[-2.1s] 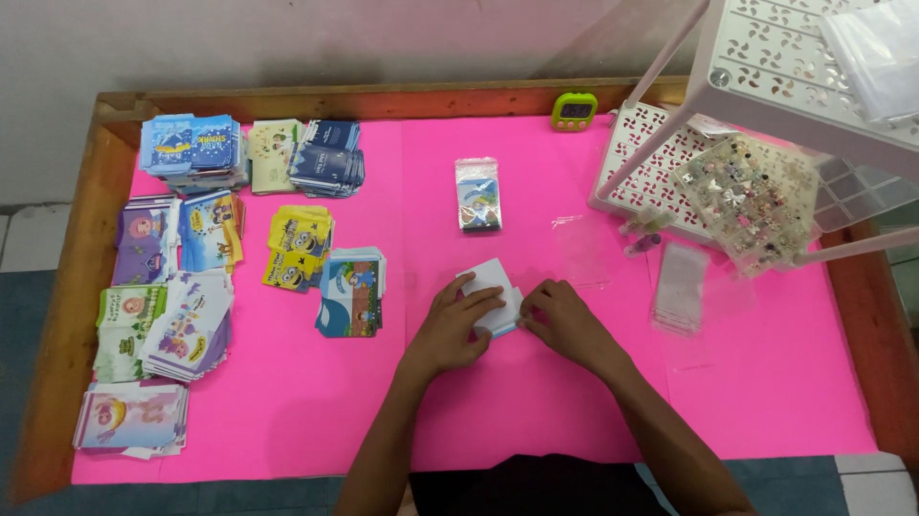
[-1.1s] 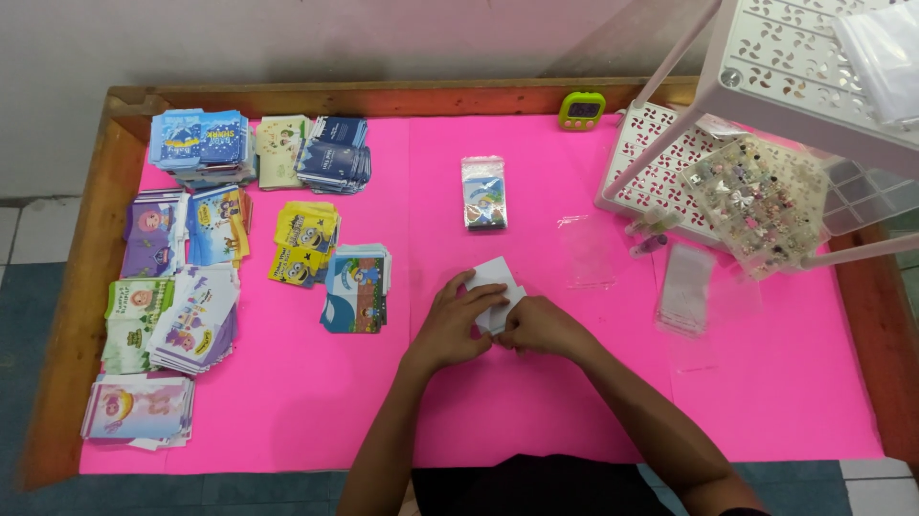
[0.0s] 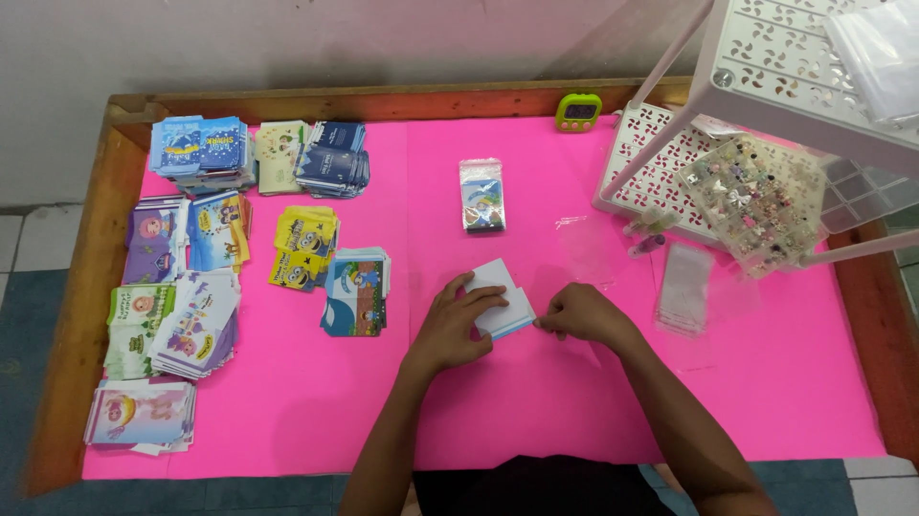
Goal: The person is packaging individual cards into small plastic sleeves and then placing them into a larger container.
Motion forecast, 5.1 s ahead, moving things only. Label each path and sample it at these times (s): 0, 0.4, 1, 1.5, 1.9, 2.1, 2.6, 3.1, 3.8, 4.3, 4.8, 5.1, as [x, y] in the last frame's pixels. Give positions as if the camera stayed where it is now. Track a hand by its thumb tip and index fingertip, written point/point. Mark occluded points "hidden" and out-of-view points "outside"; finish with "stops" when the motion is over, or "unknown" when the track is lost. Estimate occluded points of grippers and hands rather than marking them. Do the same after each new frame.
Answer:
left hand: [483, 341]/[502, 306] [505, 338]/[507, 308] [519, 335]/[509, 302] [508, 312]/[508, 286] [502, 305]/[504, 295] [502, 306]/[502, 295] [505, 305]/[502, 294] [503, 305]/[505, 295] [502, 306]/[507, 294] [504, 306]/[505, 295] [504, 305]/[506, 294] [499, 297]/[501, 282]
right hand: [543, 325]/[550, 333] [555, 310]/[564, 318] [526, 309]/[534, 278] [528, 305]/[523, 288] [530, 300]/[529, 294] [520, 285]/[532, 294] [515, 288]/[526, 299] [533, 286]/[542, 298] [533, 291]/[543, 305] [538, 284]/[545, 297] [528, 298]/[530, 292] [534, 290]/[533, 278]

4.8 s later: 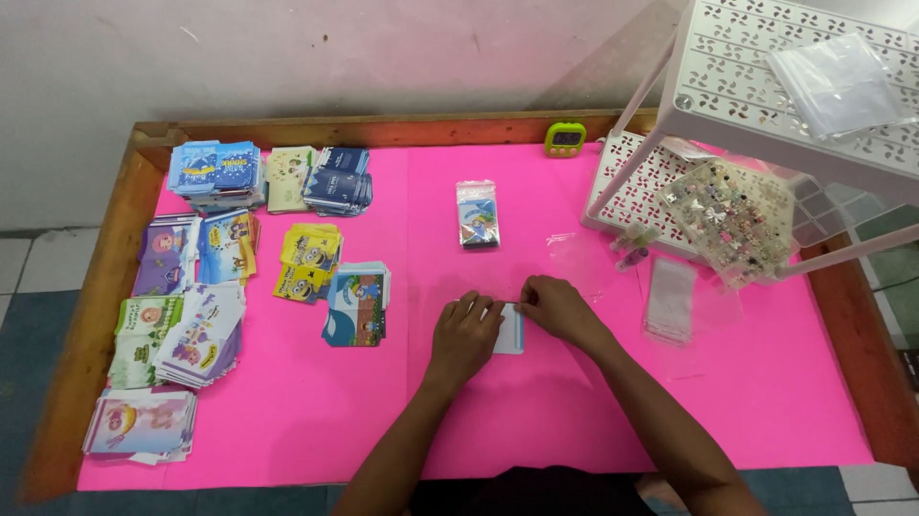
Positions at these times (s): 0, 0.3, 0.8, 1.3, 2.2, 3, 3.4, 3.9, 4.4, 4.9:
blue cartoon paper envelope card: [495, 327] [498, 324] [496, 321] [519, 267] [512, 271] [504, 284] [507, 289] [500, 282] [504, 286] [508, 293]
left hand: [499, 316]/[501, 305] [494, 306]/[496, 291] [486, 296]/[492, 285] [500, 301]/[475, 284] [500, 299]/[493, 285] [508, 310]/[492, 277] [494, 303]/[494, 281] [501, 302]/[494, 297] stops
right hand: [522, 310]/[524, 304] [527, 302]/[526, 291] [519, 311]/[520, 303] [508, 296]/[512, 296] [525, 283]/[515, 307] [522, 298]/[516, 266] [522, 295]/[514, 269] [518, 292]/[518, 278] [520, 293]/[520, 287] [520, 292]/[523, 289]

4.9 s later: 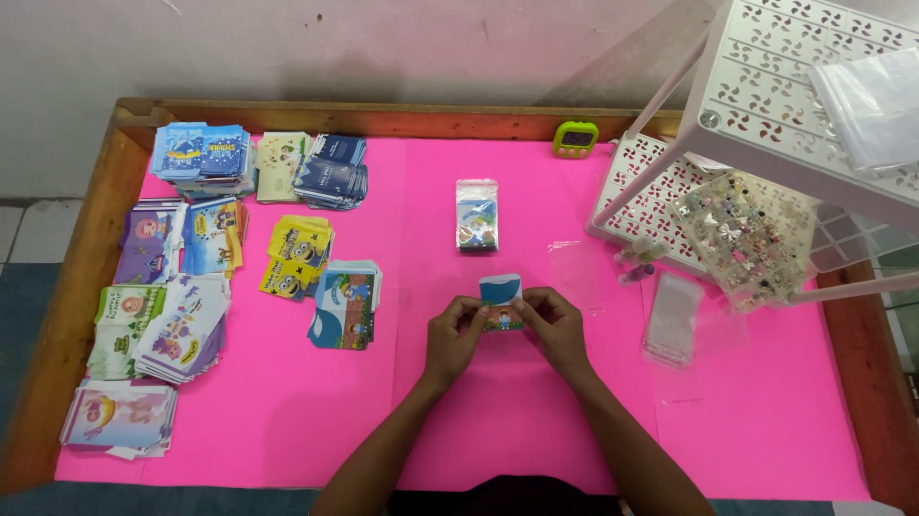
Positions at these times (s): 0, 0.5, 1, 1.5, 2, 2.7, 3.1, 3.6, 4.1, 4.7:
blue cartoon paper envelope card: [501, 302] [506, 308] [512, 319] [501, 343] [489, 335] [499, 319] [498, 344] [488, 343] [460, 309] [498, 301]
left hand: [487, 310]/[487, 310] [488, 313]/[490, 315] [507, 330]/[499, 332] [496, 316]/[494, 317] [477, 303]/[479, 306] [519, 347]/[509, 325] [498, 315]/[493, 311] [477, 303]/[475, 312] [435, 287]/[442, 294] [483, 302]/[478, 311]
right hand: [514, 303]/[517, 299] [521, 298]/[521, 299] [523, 297]/[517, 297] [502, 328]/[500, 322] [504, 325]/[504, 334] [516, 304]/[505, 309] [503, 319]/[500, 323] [502, 332]/[507, 341] [505, 315]/[506, 306] [503, 314]/[511, 288]

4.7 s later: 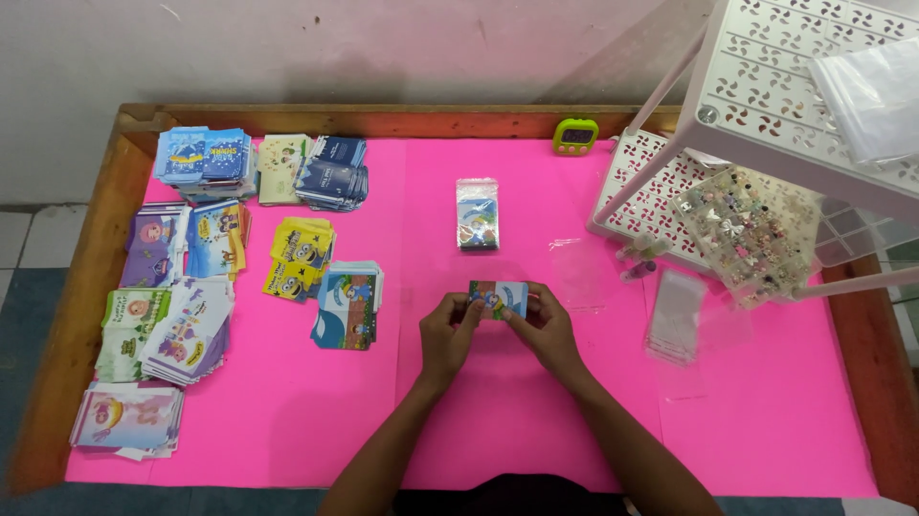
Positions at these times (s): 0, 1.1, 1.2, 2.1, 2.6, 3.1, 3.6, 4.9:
blue cartoon paper envelope card: [498, 300] [465, 287] [486, 301] [503, 319] [503, 316] [503, 314] [515, 307] [508, 314]
clear plastic sleeve: [574, 274] [574, 274] [574, 274] [522, 283] [441, 277] [440, 282] [454, 291] [465, 292]
left hand: [483, 301]/[478, 310] [442, 287]/[441, 291] [465, 297]/[461, 299] [486, 311]/[485, 293] [440, 286]/[453, 276] [445, 285]/[435, 272] [457, 288]/[454, 278] [487, 309]/[480, 286]
right hand: [504, 313]/[511, 287] [531, 303]/[551, 267] [546, 290]/[556, 267] [530, 297]/[529, 292] [513, 308]/[521, 286] [493, 330]/[506, 293] [511, 308]/[520, 287] [506, 317]/[513, 296]

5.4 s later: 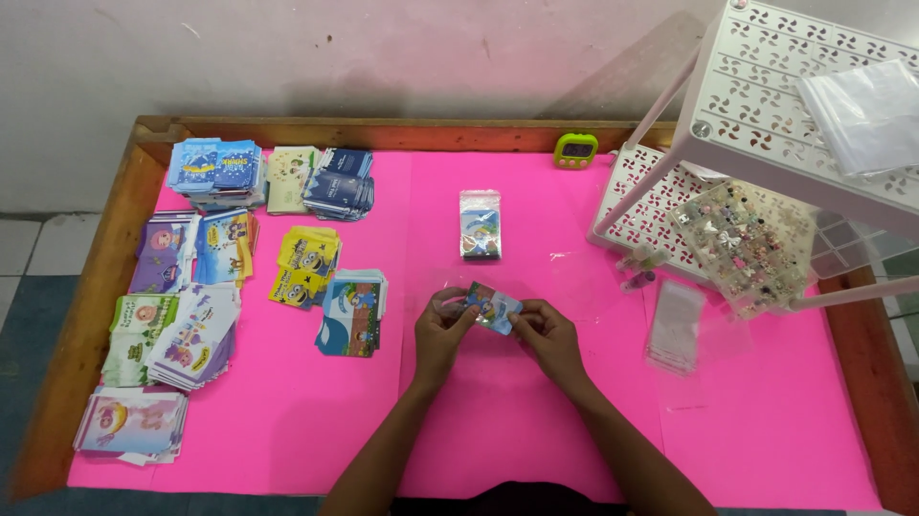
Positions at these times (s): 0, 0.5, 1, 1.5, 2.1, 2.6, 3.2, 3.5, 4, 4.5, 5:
blue cartoon paper envelope card: [492, 307] [495, 304] [496, 305] [504, 306] [497, 304] [499, 303] [498, 302] [494, 311] [491, 313] [490, 308] [506, 333]
clear plastic sleeve: [474, 301] [479, 300] [486, 302] [501, 303] [499, 305] [500, 305] [499, 305] [497, 312] [495, 315] [496, 312] [511, 344]
left hand: [476, 309]/[464, 290] [474, 307]/[471, 295] [479, 307]/[473, 297] [489, 314]/[484, 302] [473, 305]/[471, 303] [477, 307]/[475, 307] [473, 306]/[475, 303] [466, 301]/[465, 294] [464, 299]/[458, 286] [478, 307]/[477, 302] [499, 328]/[493, 323]

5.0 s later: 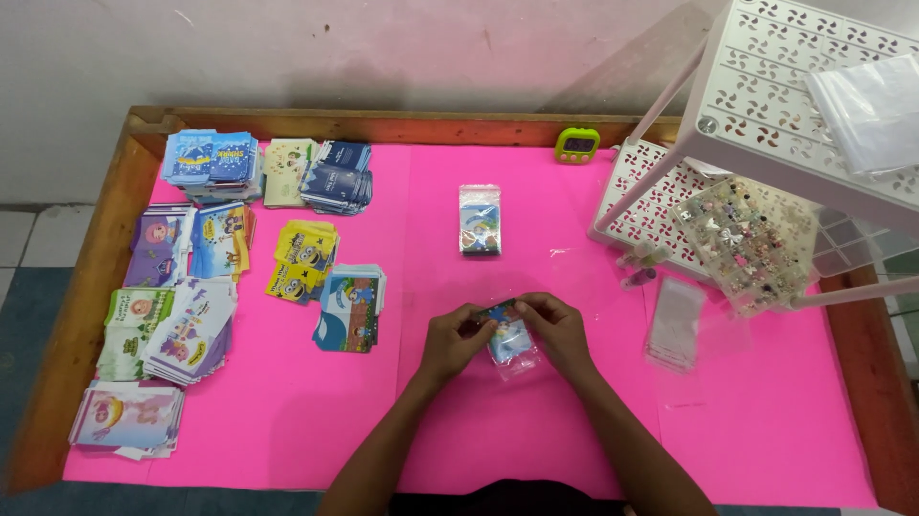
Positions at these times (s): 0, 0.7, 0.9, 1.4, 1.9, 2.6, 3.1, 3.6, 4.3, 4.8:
blue cartoon paper envelope card: [505, 330] [507, 330] [508, 332] [508, 331] [508, 334] [485, 297] [483, 294] [494, 297] [500, 294] [502, 294]
clear plastic sleeve: [510, 341] [510, 340] [511, 342] [511, 341] [511, 342] [491, 301] [492, 297] [500, 299] stops
left hand: [498, 325]/[492, 320] [496, 325]/[491, 321] [496, 325]/[490, 322] [495, 325]/[491, 321] [496, 327]/[492, 323] [471, 297]/[468, 298] [472, 297]/[467, 300] [488, 308]/[481, 302] [479, 306]/[471, 292] [475, 302]/[473, 295]
right hand: [519, 306]/[515, 300] [536, 293]/[526, 302] [521, 304]/[520, 305] [524, 303]/[521, 311] [523, 302]/[520, 308] [536, 291]/[524, 309] [514, 314]/[516, 308] [514, 309]/[528, 313] [521, 303]/[524, 301] [518, 310]/[520, 303]

